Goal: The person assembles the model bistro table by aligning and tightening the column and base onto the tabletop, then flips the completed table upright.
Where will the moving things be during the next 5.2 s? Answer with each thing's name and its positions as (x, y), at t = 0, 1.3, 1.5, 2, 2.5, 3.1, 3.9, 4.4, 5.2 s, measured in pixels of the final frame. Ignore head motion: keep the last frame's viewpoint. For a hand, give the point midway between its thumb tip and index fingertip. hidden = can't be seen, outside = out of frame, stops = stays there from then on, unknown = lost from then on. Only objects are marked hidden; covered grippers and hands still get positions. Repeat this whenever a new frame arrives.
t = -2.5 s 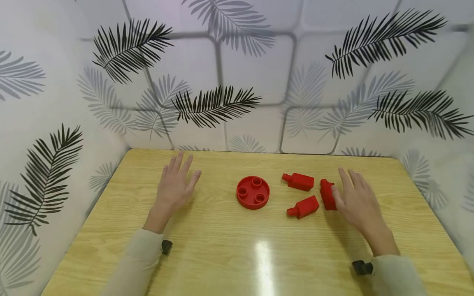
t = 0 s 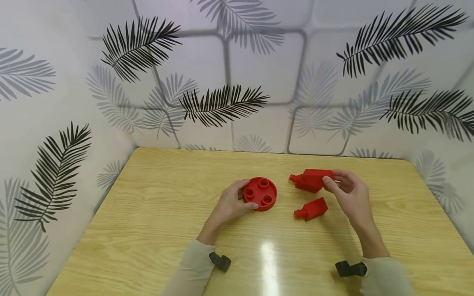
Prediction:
red square leg with threaded tip: (316, 178) (279, 189) (277, 191) (275, 192) (273, 194) (272, 195) (268, 195) (266, 195) (266, 190)
right hand: (321, 174) (281, 181) (278, 183) (278, 185) (274, 188) (272, 189) (267, 191) (264, 190) (263, 183)

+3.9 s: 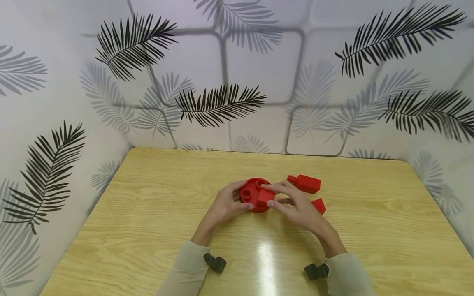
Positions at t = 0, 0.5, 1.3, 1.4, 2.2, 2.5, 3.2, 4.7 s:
right hand: (264, 192) (261, 191) (260, 184) (261, 182) (269, 185) (272, 188) (268, 192) (291, 189)

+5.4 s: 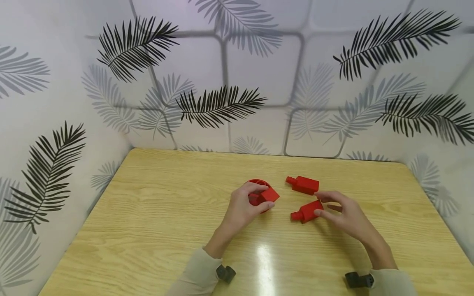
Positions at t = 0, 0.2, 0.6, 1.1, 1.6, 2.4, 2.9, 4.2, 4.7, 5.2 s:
red square leg with threaded tip: (268, 197) (268, 197) (266, 197) (258, 196) (258, 196) (246, 194) stops
red square leg with threaded tip: (308, 211) (309, 212) (308, 212) (304, 201) (302, 197) (287, 187) (279, 189) (273, 195) stops
left hand: (269, 192) (269, 192) (266, 192) (258, 192) (261, 192) (252, 189) (246, 188) stops
right hand: (310, 199) (309, 202) (311, 205) (309, 196) (301, 194) (291, 181) (282, 183) (274, 189) stops

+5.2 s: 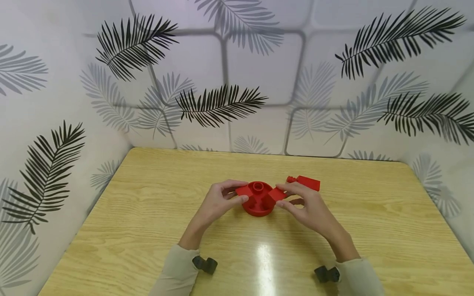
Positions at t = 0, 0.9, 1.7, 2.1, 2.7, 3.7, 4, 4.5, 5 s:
right hand: (276, 192) (268, 191) (263, 191) (262, 189) (260, 182) (273, 186) (273, 189) stops

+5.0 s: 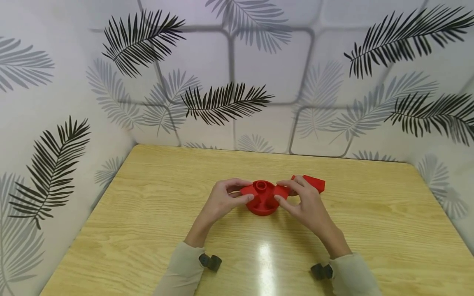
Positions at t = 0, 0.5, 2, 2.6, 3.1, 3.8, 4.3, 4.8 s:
red square leg with threaded tip: (250, 193) (250, 194) (249, 192) (249, 183) (251, 176) (252, 174) (257, 173) (260, 173)
red square leg with threaded tip: (278, 196) (278, 196) (279, 195) (274, 200) (264, 198) (259, 197) (254, 194) (251, 192)
red square leg with threaded tip: (313, 183) (313, 183) (309, 184) (311, 184) (314, 180) (305, 184) (297, 188) (291, 186)
left hand: (253, 188) (252, 188) (281, 189) (273, 195) (266, 193) (264, 193) (258, 189) (253, 186)
right hand: (275, 188) (276, 188) (313, 181) (315, 183) (317, 173) (310, 173) (302, 178) (294, 184)

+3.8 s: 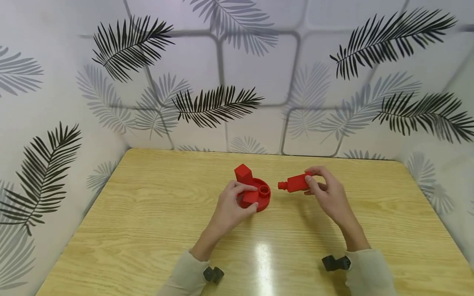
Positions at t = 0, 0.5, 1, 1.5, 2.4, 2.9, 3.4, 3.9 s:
red square leg with threaded tip: (244, 175) (249, 173) (252, 174) (253, 175) stops
red square leg with threaded tip: (295, 183) (287, 187) (281, 186) (279, 189) (274, 191) (274, 193) (272, 195) (271, 197)
left hand: (256, 194) (249, 190) (244, 187) stops
right hand: (301, 173) (293, 178) (285, 184) (285, 183) (277, 185) (276, 186) (273, 188) (271, 191)

